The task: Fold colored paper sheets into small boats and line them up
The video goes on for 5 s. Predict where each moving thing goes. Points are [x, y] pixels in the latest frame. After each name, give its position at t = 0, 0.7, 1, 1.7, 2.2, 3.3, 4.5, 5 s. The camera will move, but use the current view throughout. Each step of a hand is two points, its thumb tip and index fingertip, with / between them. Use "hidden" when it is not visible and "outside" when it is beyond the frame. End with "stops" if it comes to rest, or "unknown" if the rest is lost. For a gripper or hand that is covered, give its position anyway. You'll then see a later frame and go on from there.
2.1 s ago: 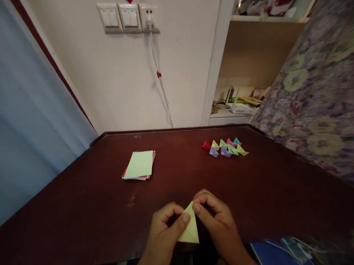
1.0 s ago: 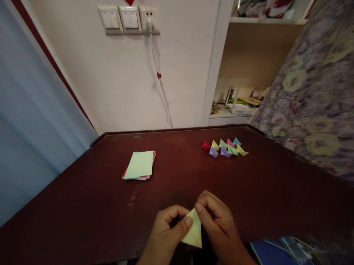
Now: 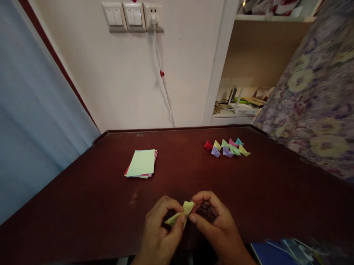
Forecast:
yellow paper folded into a boat: [183, 213] [183, 212] [183, 211] [186, 212] [182, 217] [177, 220] [175, 217] [176, 224]
left hand: [181, 212]/[183, 217] [181, 215]/[185, 217] [183, 215]/[187, 219] [178, 215]/[192, 216] [183, 218]/[187, 207] [185, 220]/[184, 218] [186, 219]/[184, 212] [189, 215]/[182, 219]
right hand: [190, 217]/[194, 204] [190, 213]/[199, 219] [193, 214]/[197, 222] [199, 214]/[192, 218] [199, 213]/[198, 216] [191, 214]/[195, 225] [192, 213]/[192, 227] [191, 207]/[193, 220]

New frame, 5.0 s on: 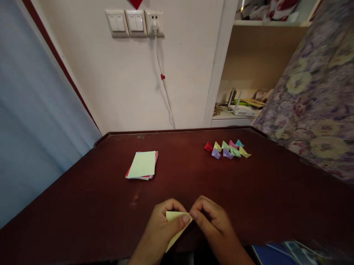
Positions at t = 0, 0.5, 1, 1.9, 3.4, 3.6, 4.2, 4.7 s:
yellow paper folded into a boat: [178, 225] [185, 215] [190, 225] [189, 213] [189, 213] [191, 219] [190, 210] [192, 211]
left hand: [190, 216]/[184, 220] [183, 202]/[180, 206] [187, 205]/[186, 209] [184, 201]/[186, 196] [190, 209]/[193, 206] [196, 214]/[196, 219] [188, 206]/[185, 199] [191, 211]/[190, 210]
right hand: [192, 208]/[194, 221] [191, 211]/[193, 222] [191, 215]/[195, 224] [197, 218]/[185, 222] [193, 229]/[193, 195] [195, 214]/[195, 209] [197, 209]/[195, 205] [196, 208]/[199, 212]

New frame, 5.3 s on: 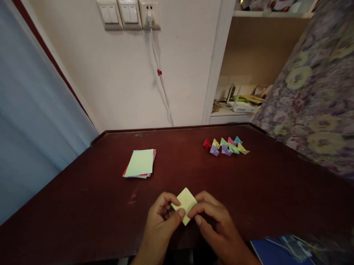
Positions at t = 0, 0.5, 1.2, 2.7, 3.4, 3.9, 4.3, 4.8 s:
yellow paper folded into a boat: [185, 205] [190, 208] [198, 225] [189, 212] [189, 211] [192, 208] [195, 223] [194, 224]
left hand: [183, 208]/[178, 208] [183, 203]/[181, 212] [193, 222]/[196, 195] [187, 208]/[185, 215] [187, 210]/[187, 211] [194, 211]/[193, 220] [193, 220]/[191, 228] [192, 223]/[190, 227]
right hand: [195, 216]/[191, 223] [191, 209]/[194, 224] [200, 208]/[196, 194] [194, 212]/[193, 203] [194, 205]/[197, 219] [193, 207]/[196, 219] [194, 211]/[195, 219] [196, 215]/[198, 227]

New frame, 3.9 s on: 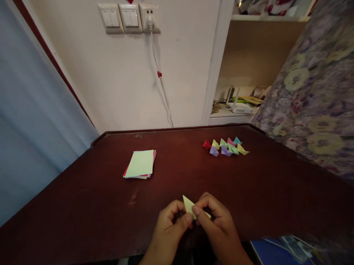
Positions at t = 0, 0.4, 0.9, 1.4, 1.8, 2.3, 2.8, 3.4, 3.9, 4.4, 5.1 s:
yellow paper folded into a boat: [192, 208] [195, 223] [194, 223] [192, 218] [191, 212] [189, 210] [193, 210] [193, 206] [187, 207] [191, 206] [188, 212]
left hand: [194, 211]/[193, 220] [193, 220]/[191, 228] [192, 223]/[190, 227] [188, 213]/[195, 210] [200, 225]/[199, 217] [191, 211]/[192, 204] [191, 210]/[190, 194] [197, 218]/[193, 195] [187, 204]/[186, 191] [192, 209]/[191, 219] [189, 213]/[183, 226]
right hand: [193, 207]/[196, 219] [194, 210]/[196, 219] [196, 215]/[198, 227] [197, 228]/[193, 238] [195, 218]/[199, 217] [192, 221]/[195, 218] [191, 215]/[186, 223] [192, 211]/[188, 218] [189, 219]/[190, 197] [198, 201]/[203, 217] [193, 212]/[190, 206]

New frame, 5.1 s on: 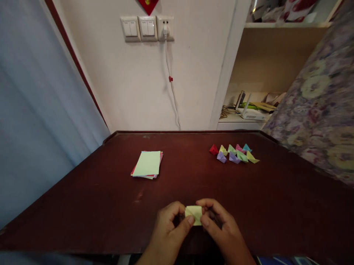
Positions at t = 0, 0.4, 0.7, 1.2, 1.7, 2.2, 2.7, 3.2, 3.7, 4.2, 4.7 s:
yellow paper folded into a boat: [194, 215] [194, 222] [195, 222] [197, 212] [196, 206] [197, 210] [203, 215] [201, 217] [199, 219] [196, 219] [198, 211]
left hand: [195, 216]/[188, 228] [195, 217]/[193, 228] [193, 213]/[192, 226] [186, 206]/[187, 211] [182, 203]/[182, 207] [185, 201]/[184, 207] [187, 207]/[189, 210] [190, 213]/[189, 212] [199, 217]/[189, 212] [195, 212]/[186, 206] [193, 210]/[184, 200]
right hand: [198, 215]/[196, 209] [197, 215]/[196, 224] [198, 212]/[198, 225] [208, 205]/[208, 212] [212, 201]/[211, 206] [199, 220]/[205, 206] [200, 225]/[205, 209] [204, 214]/[208, 215] [202, 216]/[207, 219] [198, 216]/[203, 216] [202, 215]/[207, 207]

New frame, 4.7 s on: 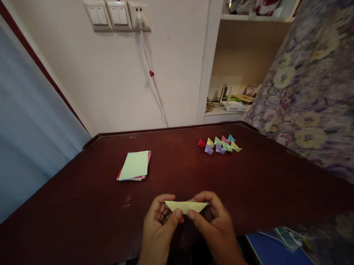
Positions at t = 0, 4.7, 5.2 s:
yellow paper folded into a boat: [186, 208] [237, 145] [237, 145]
left hand: [181, 207]/[173, 199] [176, 205]/[179, 205] [176, 211]/[183, 209]
right hand: [190, 210]/[195, 202] [175, 155]/[172, 152] [136, 181]/[136, 177]

